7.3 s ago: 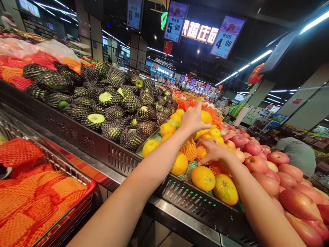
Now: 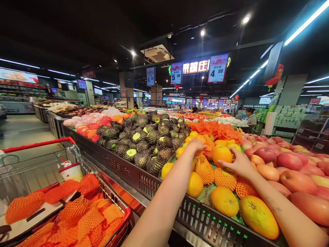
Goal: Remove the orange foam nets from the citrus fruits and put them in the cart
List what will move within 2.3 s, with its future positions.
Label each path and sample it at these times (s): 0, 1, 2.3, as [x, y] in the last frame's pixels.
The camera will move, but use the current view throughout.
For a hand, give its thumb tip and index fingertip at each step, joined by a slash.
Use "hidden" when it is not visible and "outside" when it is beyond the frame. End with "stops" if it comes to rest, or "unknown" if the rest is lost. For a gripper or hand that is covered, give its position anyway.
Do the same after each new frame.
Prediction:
bare orange: [222, 156] [213, 158] [214, 160]
yellow-orange citrus fruit: [207, 146] [214, 143] [226, 152]
orange foam net: [207, 145] [213, 142] [226, 152]
left hand: [210, 148]/[203, 138] [213, 133]/[210, 132] [224, 142]/[223, 139]
right hand: [218, 159]/[224, 151] [211, 163]/[215, 152] [224, 151]/[219, 146]

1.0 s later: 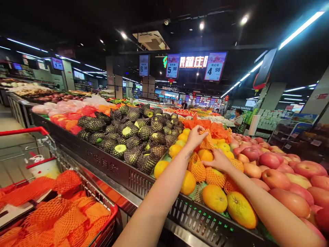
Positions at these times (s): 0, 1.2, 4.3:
yellow-orange citrus fruit: [207, 143] [219, 152] [224, 147]
orange foam net: [207, 141] [219, 151] [224, 147]
left hand: [207, 133]/[204, 132] [218, 142]/[217, 139] [215, 137]/[213, 138]
right hand: [203, 161]/[208, 151] [217, 150]/[212, 146] [229, 145]/[226, 143]

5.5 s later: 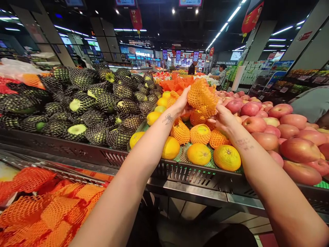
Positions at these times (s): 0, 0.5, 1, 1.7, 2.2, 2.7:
yellow-orange citrus fruit: [202, 98] [204, 106] [203, 107] [208, 105] [215, 100] [213, 102]
orange foam net: [202, 98] [205, 105] [204, 107] [208, 105] stops
right hand: [210, 99]/[210, 104] [214, 96]/[206, 106] [205, 112]/[205, 105] [206, 107]/[208, 103] [219, 93]/[211, 95] [218, 93]/[211, 97]

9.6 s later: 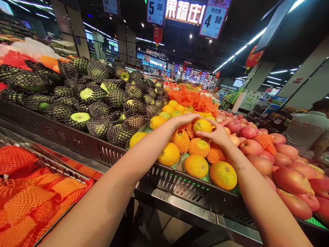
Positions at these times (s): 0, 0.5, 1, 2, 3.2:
yellow-orange citrus fruit: [203, 127] [204, 128] [205, 128] [210, 131] [209, 134]
right hand: [197, 132]/[202, 120] [204, 121]/[207, 129] [200, 132]/[209, 121] [206, 135]/[211, 124] [218, 112]/[206, 114]

